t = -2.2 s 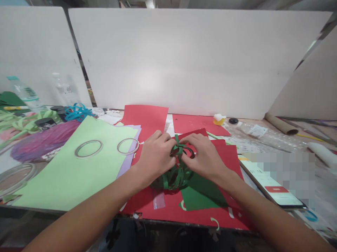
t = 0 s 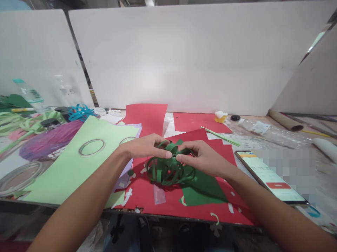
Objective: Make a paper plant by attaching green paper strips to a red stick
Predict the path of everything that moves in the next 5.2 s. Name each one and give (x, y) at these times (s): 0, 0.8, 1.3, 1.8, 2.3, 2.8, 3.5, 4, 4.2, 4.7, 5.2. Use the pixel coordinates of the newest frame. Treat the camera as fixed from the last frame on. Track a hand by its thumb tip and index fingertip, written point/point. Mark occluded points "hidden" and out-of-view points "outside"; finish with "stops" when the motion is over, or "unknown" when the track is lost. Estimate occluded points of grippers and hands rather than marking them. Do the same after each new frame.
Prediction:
bundle of dark green paper strips: (171, 166) (172, 166) (170, 166) (173, 167) (181, 155) (180, 164) (181, 131) (179, 134) (179, 136) (180, 140) (181, 142)
left hand: (174, 157)/(165, 158) (174, 152)/(169, 153) (170, 153)/(167, 156) (179, 159)/(168, 157) (185, 143)/(179, 140) (179, 151)/(182, 147) (179, 131)/(177, 131) (181, 138)/(180, 139) (179, 139)/(179, 140) (179, 142)/(180, 143) (178, 145)/(181, 147)
right hand: (176, 157)/(176, 160) (184, 153)/(182, 156) (182, 154)/(179, 156) (182, 155)/(181, 157) (184, 143)/(184, 143) (184, 153)/(188, 156) (191, 121)/(192, 123) (183, 138)/(185, 139) (182, 139)/(187, 134) (183, 143)/(185, 142) (185, 147)/(187, 149)

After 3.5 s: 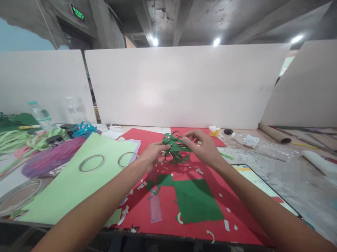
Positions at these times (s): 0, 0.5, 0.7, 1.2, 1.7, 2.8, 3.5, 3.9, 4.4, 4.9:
bundle of dark green paper strips: (176, 146) (174, 149) (173, 151) (175, 155) stops
left hand: (174, 146)/(173, 146) (176, 152)/(175, 153) (174, 153)/(174, 155) (175, 157)/(176, 157) (173, 159)/(176, 162) (172, 162)/(174, 161) (174, 158)/(177, 156) (175, 158)/(178, 154) (172, 151)/(174, 150) (168, 147)/(168, 148)
right hand: (184, 138)/(185, 138) (178, 153)/(180, 153) (177, 154)/(181, 149) (178, 157)/(180, 157) (180, 161)/(181, 163) (178, 162)/(177, 163) (178, 158)/(179, 160) (178, 155)/(179, 157) (178, 153)/(181, 157) (180, 155)/(177, 156)

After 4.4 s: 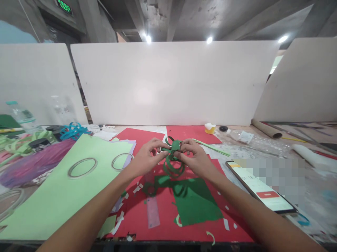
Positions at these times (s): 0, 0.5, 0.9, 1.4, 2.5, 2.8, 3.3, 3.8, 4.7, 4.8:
bundle of dark green paper strips: (174, 155) (172, 155) (159, 143) (173, 148) (173, 150) (166, 151) (160, 158) stops
large dark green paper square: (197, 202) (197, 202) (197, 202) (197, 202) (197, 202) (197, 202) (193, 199) (194, 209) (199, 195) (199, 195)
left hand: (168, 152)/(170, 150) (164, 147)/(164, 148) (156, 140)/(159, 141) (163, 136)/(169, 138) (150, 150)/(149, 150) (147, 150)/(147, 150) (115, 174)/(118, 166) (149, 195)/(151, 186) (153, 152)/(157, 151) (153, 148)/(157, 148)
right hand: (175, 153)/(178, 157) (177, 155)/(173, 156) (190, 137)/(187, 142) (182, 148)/(179, 143) (191, 145)/(188, 144) (195, 143)/(194, 141) (210, 202)/(204, 200) (206, 211)/(200, 201) (209, 144)/(209, 145) (209, 145)/(209, 146)

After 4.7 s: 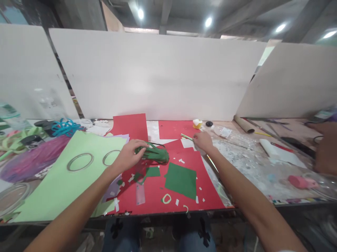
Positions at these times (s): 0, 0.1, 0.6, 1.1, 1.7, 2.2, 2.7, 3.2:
red paper sheet with white specks: (179, 130) (179, 130) (179, 130) (179, 130) (179, 130) (179, 130) (182, 129) (182, 106)
large light green paper sheet: (72, 178) (72, 178) (72, 178) (72, 178) (78, 169) (76, 169) (82, 168) (82, 168)
left hand: (145, 148)/(148, 147) (145, 145)/(148, 145) (109, 158)/(105, 142) (97, 182)/(99, 167) (99, 160)/(100, 159) (106, 171)/(109, 168) (114, 174)/(117, 168) (109, 169)/(116, 160)
right hand: (195, 138)/(194, 139) (194, 139)/(194, 139) (193, 131)/(193, 127) (250, 168)/(246, 167) (226, 179)/(223, 177) (186, 150)/(184, 150) (162, 135)/(163, 132) (184, 93)/(183, 97)

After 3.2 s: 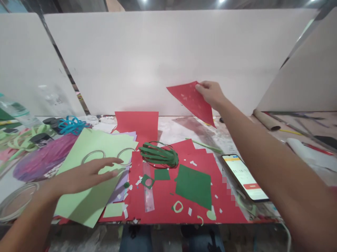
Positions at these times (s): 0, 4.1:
bundle of dark green paper strips: (160, 155) (142, 125)
red paper sheet with white specks: (194, 101) (96, 172)
left hand: (116, 173)/(122, 162) (80, 167)/(84, 165)
right hand: (197, 86)/(196, 90) (143, 121)/(141, 116)

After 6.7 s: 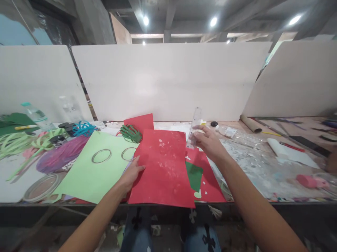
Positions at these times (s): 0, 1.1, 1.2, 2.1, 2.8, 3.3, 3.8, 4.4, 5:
red paper sheet with white specks: hidden (173, 196) (173, 196) (173, 183) stops
clear plastic ruler: (195, 127) (168, 171) (169, 171) (168, 162) stops
right hand: (192, 134)/(191, 130) (184, 157)/(186, 159) (182, 155)/(184, 157) (180, 145)/(180, 146) (178, 147)/(179, 148) (176, 146)/(177, 148) (172, 146)/(175, 149) (177, 155)/(181, 159) (179, 161)/(186, 163)

